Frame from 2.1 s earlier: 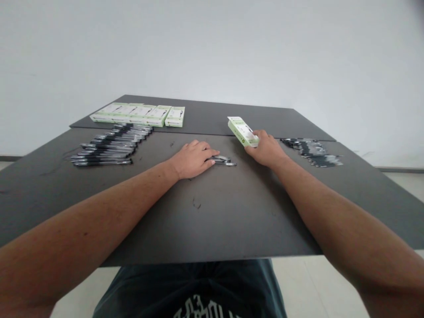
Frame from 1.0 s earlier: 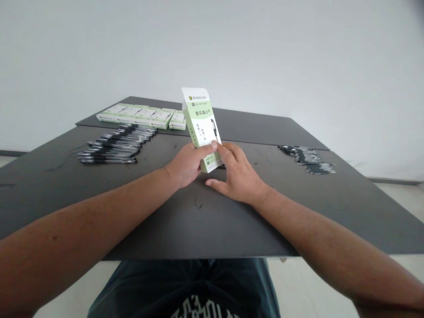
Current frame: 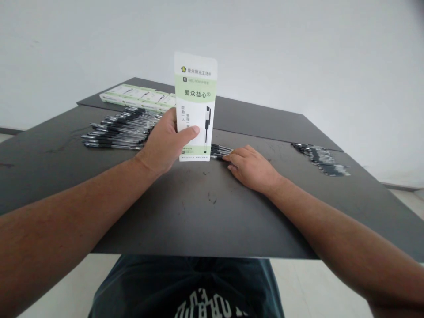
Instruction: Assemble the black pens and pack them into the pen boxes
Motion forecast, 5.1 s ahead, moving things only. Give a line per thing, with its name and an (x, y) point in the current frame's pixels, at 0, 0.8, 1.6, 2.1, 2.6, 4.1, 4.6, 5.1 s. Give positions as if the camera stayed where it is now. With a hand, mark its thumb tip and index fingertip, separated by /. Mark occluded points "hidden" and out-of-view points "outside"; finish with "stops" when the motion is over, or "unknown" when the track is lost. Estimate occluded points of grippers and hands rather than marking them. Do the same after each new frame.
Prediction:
white and green pen box: (201, 120) (232, 144) (188, 114) (222, 150) (228, 154) stops
right hand: (230, 166)/(222, 161) (215, 194)/(212, 145) (236, 160)/(228, 158) (237, 167)/(232, 165) (284, 124)/(279, 120) (248, 136)/(244, 136) unknown

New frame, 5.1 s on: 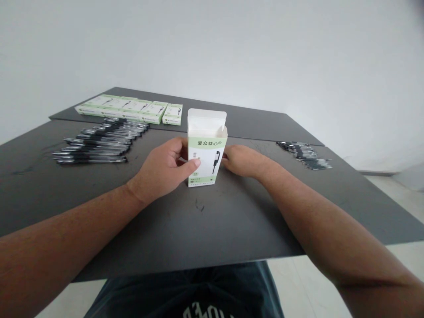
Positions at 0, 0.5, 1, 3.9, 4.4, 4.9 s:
black gel pen: hidden (292, 70) (221, 135) hidden hidden hidden
black gel pen: hidden hidden hidden hidden (226, 113) (268, 66)
right hand: (222, 159)/(222, 160) (248, 113)/(251, 116) (226, 143)/(228, 136) unknown

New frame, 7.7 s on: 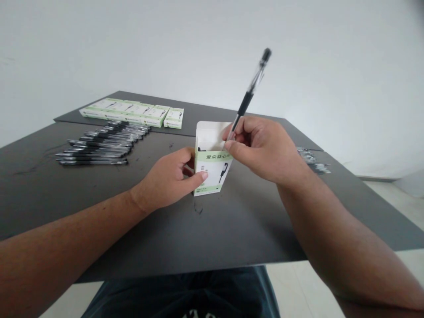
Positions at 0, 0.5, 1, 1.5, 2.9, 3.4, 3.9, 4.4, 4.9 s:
white and green pen box: hidden (213, 165) (212, 165) (213, 164) (211, 164) (210, 164) (209, 172) (209, 172) (206, 174)
right hand: (222, 145)/(232, 145) (231, 143)/(224, 136) (234, 145)/(227, 146) (250, 111)/(248, 113) (210, 179)/(209, 160) (220, 165)/(222, 141) (226, 163)/(220, 152) (227, 165)/(237, 144) (225, 168)/(220, 154)

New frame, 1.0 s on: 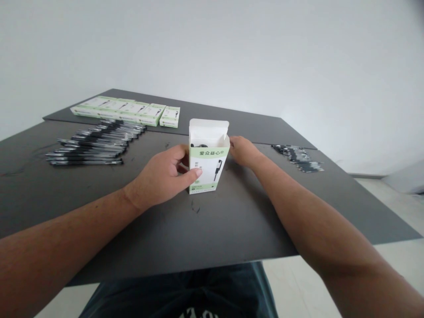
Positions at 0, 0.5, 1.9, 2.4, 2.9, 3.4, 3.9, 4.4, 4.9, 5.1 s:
white and green pen box: (207, 163) (209, 163) (206, 162) (205, 163) (204, 170) (204, 170) (201, 172) (203, 174) stops
left hand: (201, 172)/(202, 157) (201, 172)/(201, 159) (196, 168)/(188, 121) (196, 167)/(202, 141) (190, 161)/(206, 147) (191, 162)/(200, 139) (195, 167)/(200, 156) (194, 166)/(200, 159) (195, 161)/(199, 153) (193, 159)/(197, 151)
right hand: (231, 145)/(223, 145) (245, 110)/(242, 112) (206, 177)/(204, 158) (216, 164)/(218, 140) (222, 161)/(215, 151) (222, 163)/(232, 142) (220, 166)/(215, 152) (219, 171)/(214, 158) (219, 165)/(216, 154) (218, 164)/(216, 153)

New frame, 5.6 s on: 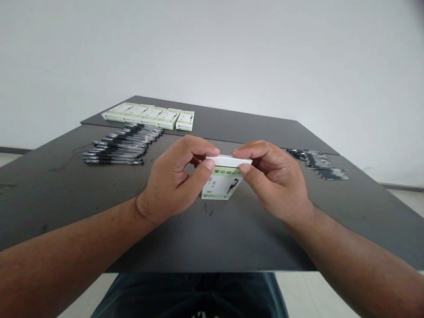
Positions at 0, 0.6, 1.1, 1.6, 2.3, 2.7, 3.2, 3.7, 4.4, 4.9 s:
white and green pen box: (223, 178) (222, 179) (223, 179) (223, 164) (215, 147) (240, 127) (247, 132) stops
left hand: (212, 161)/(217, 158) (215, 169)/(219, 167) (213, 169)/(217, 164) (214, 181)/(219, 168) (212, 164)/(210, 166) (209, 172)/(211, 167) (208, 175)/(211, 169) stops

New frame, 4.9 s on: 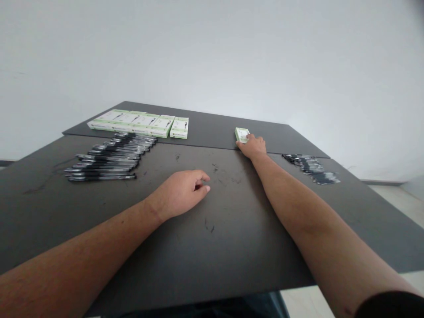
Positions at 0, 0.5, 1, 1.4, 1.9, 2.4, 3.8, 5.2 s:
left hand: (206, 187)/(208, 182) (207, 188)/(209, 182) (208, 188)/(210, 183) (208, 189)/(210, 183) (207, 190)/(211, 185) (206, 191)/(209, 186) (191, 176)/(192, 170) (116, 182)/(124, 168)
right hand: (237, 142)/(248, 138) (237, 142)/(248, 138) (237, 142)/(249, 137) (245, 137)/(254, 131) (230, 177)/(229, 176) (234, 181)/(230, 177) (239, 169)/(237, 166) (239, 171)/(237, 166)

